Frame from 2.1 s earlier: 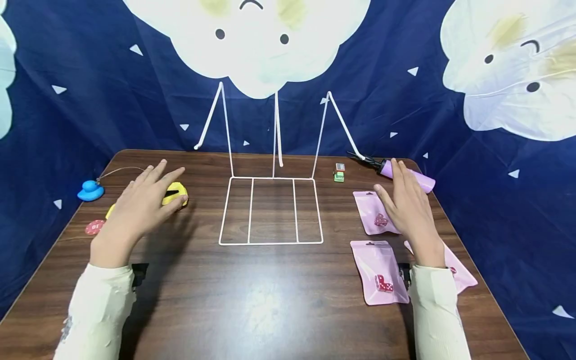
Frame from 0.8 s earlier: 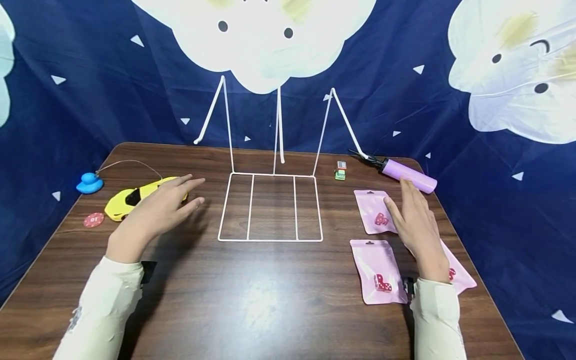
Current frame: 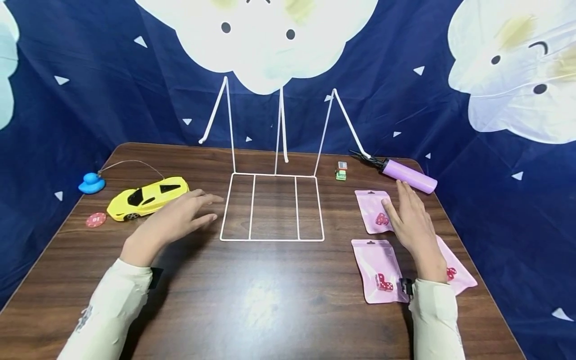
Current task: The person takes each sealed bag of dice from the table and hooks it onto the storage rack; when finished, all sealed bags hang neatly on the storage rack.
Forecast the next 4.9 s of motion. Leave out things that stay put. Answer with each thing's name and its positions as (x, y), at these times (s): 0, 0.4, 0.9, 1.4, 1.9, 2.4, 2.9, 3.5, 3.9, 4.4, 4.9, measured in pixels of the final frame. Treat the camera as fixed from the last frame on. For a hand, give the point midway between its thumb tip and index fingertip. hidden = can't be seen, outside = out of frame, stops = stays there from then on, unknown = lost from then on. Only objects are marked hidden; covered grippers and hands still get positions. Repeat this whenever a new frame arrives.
left hand: (210, 209) (213, 224) (216, 234) (216, 237) (214, 240) stops
right hand: (386, 189) (386, 190) (390, 194) (396, 198) (401, 202) (405, 212) (415, 221) (427, 234) (438, 241) (453, 251) (454, 255)

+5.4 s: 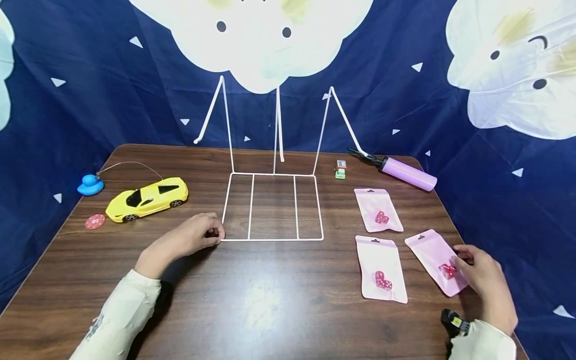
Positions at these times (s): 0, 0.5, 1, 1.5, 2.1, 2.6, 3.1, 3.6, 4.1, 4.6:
pink sealed bag of red dice: (440, 261) (440, 261) (440, 260) (437, 252) (442, 236) (443, 232) (458, 223) (454, 218) (454, 214) (453, 209)
right hand: (453, 254) (452, 258) (458, 255) (456, 249) (463, 236) (464, 234) (480, 228) (476, 226) (476, 224) (477, 220)

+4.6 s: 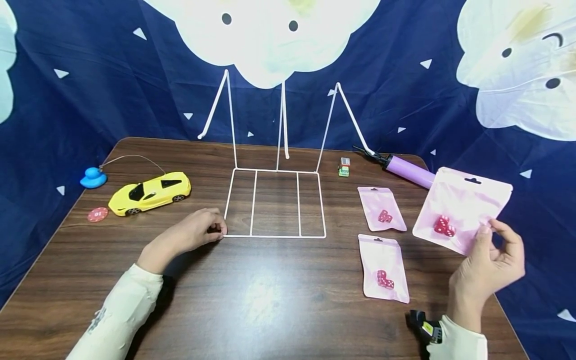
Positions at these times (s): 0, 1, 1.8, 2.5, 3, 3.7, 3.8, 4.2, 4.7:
pink sealed bag of red dice: (460, 211) (439, 205) (427, 206) (411, 201) (394, 201) (374, 198) (371, 198) (363, 197) (346, 197)
right hand: (484, 222) (461, 214) (448, 213) (430, 212) (414, 213) (394, 207) (391, 206) (383, 205) (366, 203)

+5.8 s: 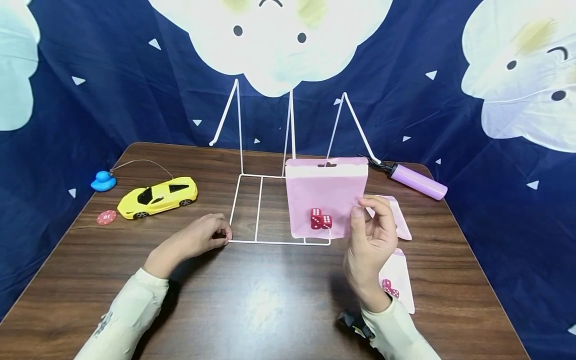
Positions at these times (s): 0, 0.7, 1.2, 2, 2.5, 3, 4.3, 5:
pink sealed bag of red dice: (326, 198) (307, 199) (296, 197) (296, 196) (290, 197) (276, 197) (223, 186) (218, 183)
left hand: (220, 243) (219, 244) (218, 242) (189, 224) (171, 215) (152, 211) stops
right hand: (349, 204) (331, 204) (322, 201) (322, 199) (317, 201) (302, 201) (251, 189) (244, 185)

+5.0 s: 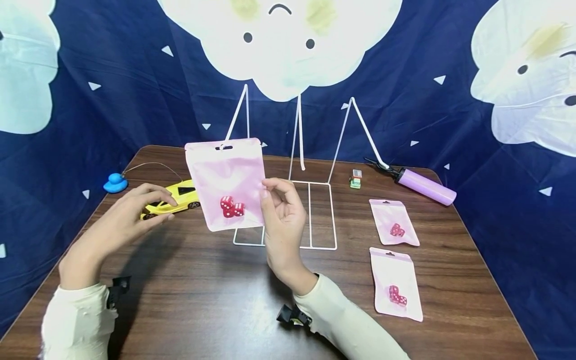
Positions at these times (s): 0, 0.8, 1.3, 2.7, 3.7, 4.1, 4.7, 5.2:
pink sealed bag of red dice: (228, 185) (234, 158) stops
left hand: (163, 213) (166, 214) (167, 215) (185, 213) (203, 221) (210, 227) (222, 232) (229, 238)
right hand: (253, 187) (265, 183) (266, 182) (299, 189) (321, 192) (328, 198) (342, 208) (348, 214)

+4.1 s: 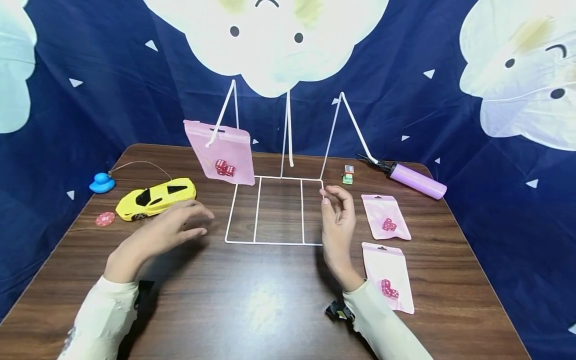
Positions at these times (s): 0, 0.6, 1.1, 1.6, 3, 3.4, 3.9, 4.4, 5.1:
left hand: (200, 226) (213, 231) (221, 237) stops
right hand: (319, 194) (333, 204) (339, 211) (350, 216) (385, 237) (392, 246) (402, 256) (407, 265) (403, 268)

